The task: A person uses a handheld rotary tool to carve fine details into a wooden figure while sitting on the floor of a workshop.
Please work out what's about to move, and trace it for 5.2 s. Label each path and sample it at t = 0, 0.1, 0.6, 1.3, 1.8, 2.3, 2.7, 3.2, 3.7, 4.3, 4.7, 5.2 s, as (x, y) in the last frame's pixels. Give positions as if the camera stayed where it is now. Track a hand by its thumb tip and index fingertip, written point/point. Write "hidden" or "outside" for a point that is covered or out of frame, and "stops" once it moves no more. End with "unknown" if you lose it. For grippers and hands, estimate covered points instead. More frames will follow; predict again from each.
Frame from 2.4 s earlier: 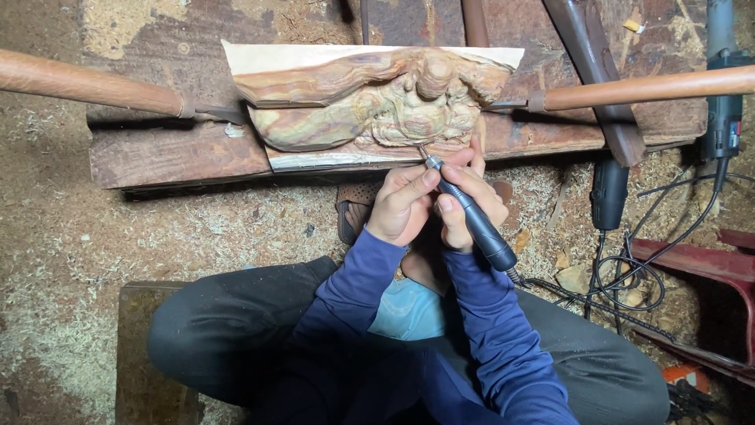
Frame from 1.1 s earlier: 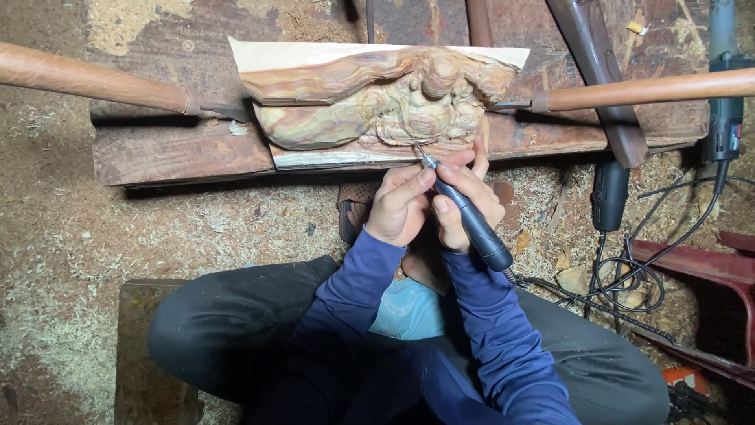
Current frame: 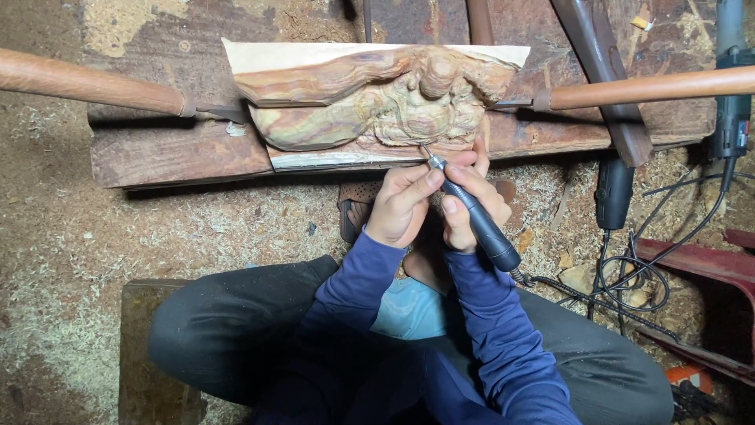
dark blue pen-style rotary tool: (479, 218) (476, 219) (478, 219) (459, 221) (454, 223) (466, 222) (476, 219) (479, 215) (480, 212) (483, 211) (508, 213) (487, 204)
left hand: (443, 170)/(461, 164) (440, 169)/(457, 160) (445, 173)/(460, 165) (427, 168)/(447, 169) (422, 170)/(442, 178) (436, 170)/(453, 170) (450, 168)/(464, 168) (454, 166)/(466, 164) (453, 163)/(464, 161) (453, 162)/(462, 161) (471, 169)/(479, 167) (435, 162)/(442, 181)
right hand: (446, 200)/(450, 172) (444, 200)/(448, 171) (447, 200)/(451, 170) (426, 205)/(432, 173) (419, 205)/(424, 173) (434, 205)/(439, 175) (447, 201)/(452, 172) (451, 198)/(455, 169) (447, 197)/(452, 169) (450, 193)/(452, 164) (476, 197)/(473, 164) (450, 185)/(448, 155)

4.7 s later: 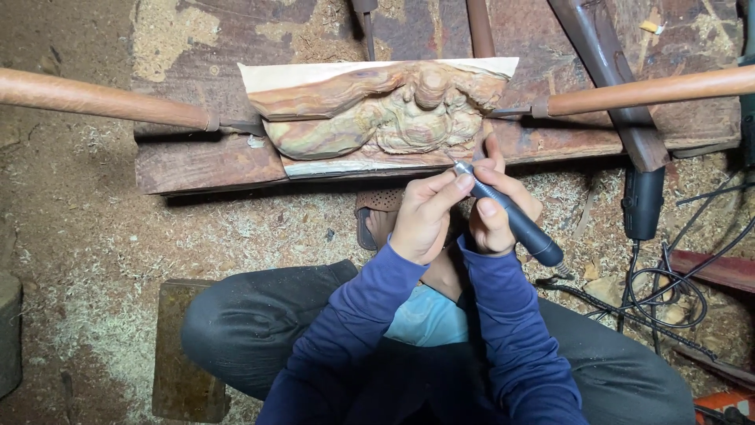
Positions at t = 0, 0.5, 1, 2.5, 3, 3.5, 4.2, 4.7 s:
dark blue pen-style rotary tool: (511, 217) (490, 209) (474, 220) (503, 236) (547, 245) (564, 248) (446, 238) (428, 218)
left hand: (471, 176)/(480, 173) (440, 170)/(447, 187) (435, 164)/(442, 191) (457, 210)/(466, 194) unknown
right hand: (480, 202)/(478, 171) (451, 191)/(450, 163) (438, 200)/(438, 172) (476, 215)/(479, 185) (529, 227)/(534, 188) (556, 231)/(562, 188) (411, 224)/(431, 186) (394, 197)/(409, 168)

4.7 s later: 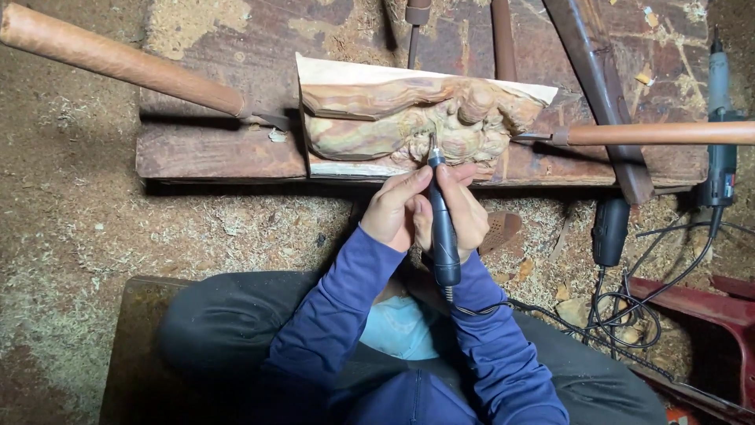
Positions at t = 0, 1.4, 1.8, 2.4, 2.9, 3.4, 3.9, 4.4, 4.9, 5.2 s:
dark blue pen-style rotary tool: (442, 221) (446, 229) (448, 230) (456, 236) (458, 237) (467, 240) (467, 225) (466, 229) (467, 245) (475, 231)
left hand: (429, 166)/(432, 187) (430, 179)/(453, 189) (430, 181)/(455, 189) (435, 188)/(461, 191) (439, 193)/(464, 194) (454, 203)/(478, 201) (457, 182)/(459, 201) (455, 184)/(471, 193) (466, 203)/(480, 215) (466, 187)/(491, 186)
right hand: (417, 196)/(436, 169) (421, 209)/(435, 181) (422, 210)/(437, 183) (429, 215)/(441, 189) (431, 219)/(444, 191) (441, 239)/(460, 198) (437, 212)/(465, 174) (442, 218)/(469, 181) (439, 266)/(476, 220) (441, 227)/(472, 195)

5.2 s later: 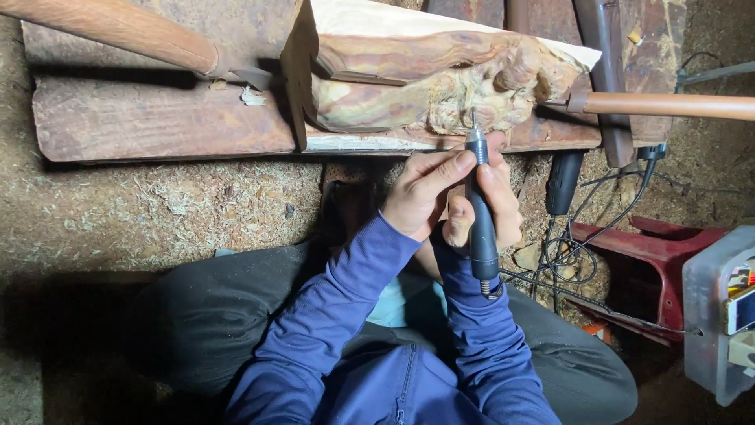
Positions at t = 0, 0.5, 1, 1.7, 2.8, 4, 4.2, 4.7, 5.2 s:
dark blue pen-style rotary tool: (481, 207) (478, 201) (474, 210) (469, 206) (458, 214) (556, 237) (678, 206) (697, 256) (647, 232)
left hand: (473, 157)/(496, 156) (468, 151)/(489, 155) (473, 164)/(475, 183) (463, 154)/(475, 173) (436, 166)/(463, 169) (451, 231)/(458, 233) (497, 331)/(502, 322) (534, 350)/(518, 345) outside
right hand: (446, 203)/(481, 167) (450, 192)/(477, 160) (449, 201)/(471, 169) (441, 200)/(466, 165) (431, 205)/(450, 175) (525, 233)/(562, 201) (648, 203)/(684, 160) (657, 231)/(691, 192) (655, 220)/(653, 176)

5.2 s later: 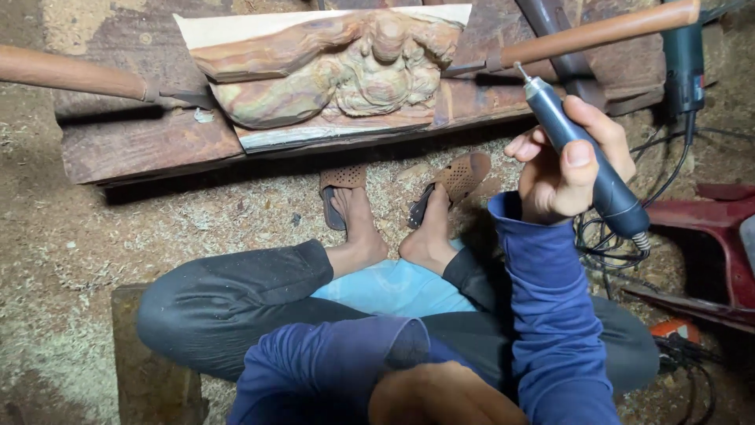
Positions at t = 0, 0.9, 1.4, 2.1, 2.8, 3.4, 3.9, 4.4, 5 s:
dark blue pen-style rotary tool: (587, 162) (479, 156) (460, 156) (461, 154) (464, 151) (440, 134) (438, 139) (465, 136) (464, 140)
left hand: outside (429, 130)/(442, 129) (406, 128)/(417, 135) (412, 122)/(421, 120) (413, 122)/(421, 120) (405, 110)/(421, 92) (389, 123)/(400, 104) (406, 119)/(421, 121) (410, 119)/(424, 125)
right hand: (584, 146)/(583, 101) (442, 145)/(432, 118) (418, 137)/(412, 115) (421, 136)/(416, 116) (422, 132)/(417, 111) (409, 130)/(395, 98) (409, 136)/(396, 110) (430, 125)/(413, 102) (432, 128)/(417, 105)

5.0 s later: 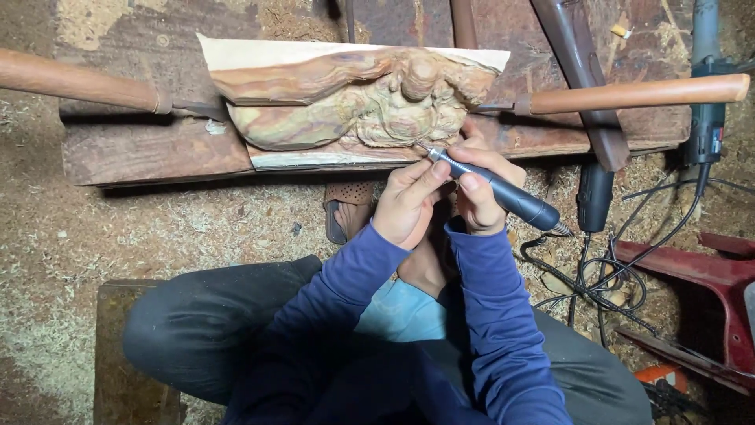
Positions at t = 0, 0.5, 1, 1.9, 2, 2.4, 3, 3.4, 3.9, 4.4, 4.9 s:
dark blue pen-style rotary tool: (497, 190) (497, 191) (499, 186) (509, 211) (502, 202) (501, 185) (503, 185) (504, 184) (504, 183) (500, 190) (499, 188)
left hand: (441, 160)/(454, 168) (443, 160)/(456, 168) (446, 156)/(458, 160) (461, 174)/(471, 176) (455, 166)/(463, 161) (449, 154)/(456, 149) (459, 150)/(461, 143) (461, 148)/(462, 142) (459, 147)/(460, 140) (462, 142)/(465, 133) (461, 141)/(462, 132)
right hand: (464, 174)/(451, 148) (463, 176)/(451, 149) (467, 172)/(456, 145) (481, 205)/(478, 159) (473, 195)/(464, 156) (467, 174)/(460, 149) (470, 172)/(467, 148) (471, 169)/(468, 144) (473, 166)/(468, 142) (462, 172)/(472, 137) (460, 166)/(468, 135)

